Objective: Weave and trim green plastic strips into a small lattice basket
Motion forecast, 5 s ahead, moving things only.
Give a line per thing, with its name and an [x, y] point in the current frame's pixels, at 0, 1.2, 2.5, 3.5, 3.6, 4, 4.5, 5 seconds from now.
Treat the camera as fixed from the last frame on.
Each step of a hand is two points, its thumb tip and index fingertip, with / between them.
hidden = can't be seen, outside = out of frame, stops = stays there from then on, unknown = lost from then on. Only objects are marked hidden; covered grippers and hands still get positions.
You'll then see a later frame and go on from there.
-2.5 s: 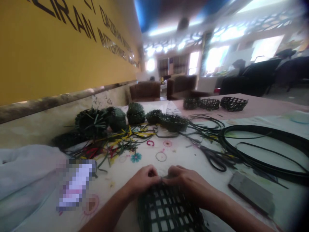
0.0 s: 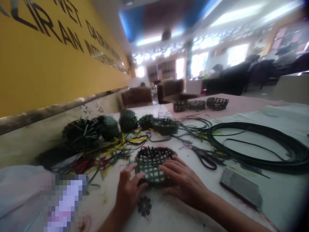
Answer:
green woven lattice basket: [155, 165] [158, 167] [150, 169] [151, 169] [151, 170] [148, 166] stops
left hand: [144, 180]/[144, 174] [150, 186]/[146, 188] [142, 179]/[142, 178] [141, 182]/[145, 183] [143, 184]/[146, 180] [150, 181]/[146, 188] [153, 185]/[152, 184] [152, 180]/[148, 184]
right hand: [163, 188]/[160, 167] [157, 180]/[162, 185] [161, 184]/[160, 178] [171, 162]/[165, 156] [168, 171]/[163, 159] [160, 181]/[167, 183] [161, 184]/[161, 180] [157, 180]/[163, 184]

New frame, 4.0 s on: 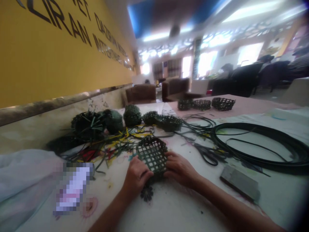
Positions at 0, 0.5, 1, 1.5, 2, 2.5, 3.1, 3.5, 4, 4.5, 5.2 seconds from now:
green woven lattice basket: [152, 157] [151, 157] [153, 157] [146, 155] [150, 157] [151, 157] [157, 164] [157, 160] [155, 165] [162, 177] [167, 184]
left hand: [153, 171]/[149, 176] [156, 174]/[155, 174] [155, 170]/[151, 174] [151, 170]/[151, 163] [157, 177]/[155, 178] [157, 177]/[158, 177] [156, 185]/[154, 181] [135, 159]/[135, 148] [136, 159]/[135, 149] [137, 162]/[138, 152] [141, 171]/[148, 161]
right hand: [162, 171]/[169, 174] [163, 174]/[163, 170] [160, 170]/[165, 174] [166, 166]/[157, 158] [159, 177]/[160, 175] [158, 176]/[161, 178] [177, 148]/[173, 143] [177, 146]/[171, 147] [171, 153]/[169, 148] [171, 155]/[168, 151] [160, 158]/[160, 162]

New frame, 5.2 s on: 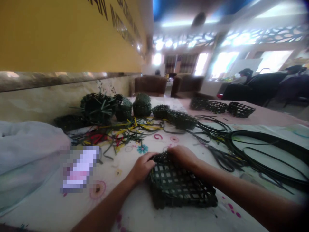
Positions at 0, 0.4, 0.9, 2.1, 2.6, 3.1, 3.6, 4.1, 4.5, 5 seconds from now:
green woven lattice basket: [180, 182] [180, 182] [181, 182] [181, 183] [179, 183] [180, 183] [179, 184] [182, 184] [180, 176] [175, 164]
left hand: [154, 164]/[161, 155] [153, 163]/[160, 152] [152, 162]/[160, 154] [150, 161]/[156, 157] [152, 159]/[157, 156] [153, 157]/[158, 154] [155, 153]/[159, 154] [146, 164]/[154, 146] [151, 176]/[154, 146] [152, 174]/[151, 143]
right hand: [172, 155]/[170, 158] [172, 156]/[161, 149] [178, 160]/[160, 153] [191, 144]/[181, 139] [190, 147]/[183, 155] [204, 147]/[185, 155] [191, 148]/[186, 158] [219, 168]/[191, 143] [206, 180]/[186, 147] [203, 182]/[186, 150]

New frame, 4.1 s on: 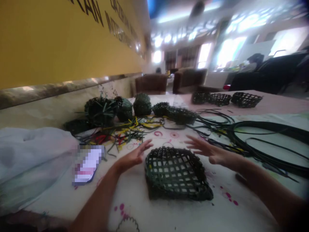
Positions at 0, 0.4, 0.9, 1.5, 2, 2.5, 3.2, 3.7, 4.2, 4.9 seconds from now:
green woven lattice basket: [177, 174] [174, 167] [170, 156] [173, 148] [171, 152] [170, 151] [168, 158] [166, 156] [166, 152] [166, 145]
left hand: [141, 158]/[151, 142] [147, 168]/[152, 141] [149, 167]/[149, 139] [138, 144]/[139, 131] [145, 148]/[146, 135] [155, 156]/[152, 142] [146, 144]/[146, 142] [142, 145]/[142, 140] unknown
right hand: [210, 158]/[187, 137] [199, 169]/[182, 141] [197, 172]/[182, 144] [195, 149]/[196, 153] [194, 141]/[192, 153] unknown

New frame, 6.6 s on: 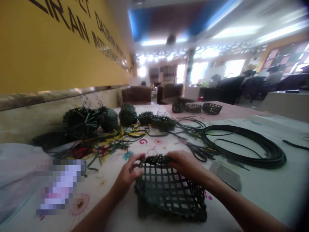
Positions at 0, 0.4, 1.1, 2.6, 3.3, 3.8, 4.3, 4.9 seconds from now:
green woven lattice basket: [169, 188] [171, 198] [170, 197] [172, 205] [175, 208] [174, 206] [175, 209] [176, 210]
left hand: [142, 169]/[145, 155] [145, 167]/[151, 163] [144, 172]/[154, 165] [151, 170]/[148, 175] [151, 171]/[152, 173] stops
right hand: [170, 164]/[169, 164] [164, 167]/[167, 173] [163, 171]/[158, 172] [159, 169]/[157, 173] [157, 169]/[156, 174] [156, 167]/[156, 172] [158, 168]/[154, 172] [159, 169]/[158, 174]

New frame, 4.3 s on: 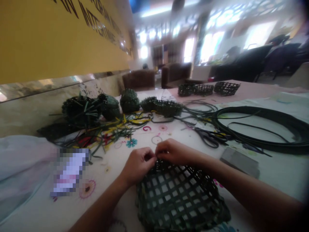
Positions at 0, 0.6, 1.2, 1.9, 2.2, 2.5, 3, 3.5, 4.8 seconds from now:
green woven lattice basket: [181, 197] [182, 197] [168, 188] [170, 190] [170, 190] [171, 191] [172, 187] [167, 180] [153, 153]
left hand: [156, 158]/[155, 162] [155, 158]/[155, 162] [148, 155]/[151, 152] [158, 155]/[159, 157] [162, 154]/[162, 157] [162, 153]/[163, 156] [160, 148]/[161, 146] [140, 162]/[143, 155] unknown
right hand: [162, 156]/[158, 160] [163, 157]/[162, 161] [171, 154]/[163, 151] [175, 153]/[171, 159] [175, 154]/[172, 156] [178, 154]/[173, 157] [176, 152]/[175, 158] [176, 151]/[173, 155] [168, 138]/[166, 142]

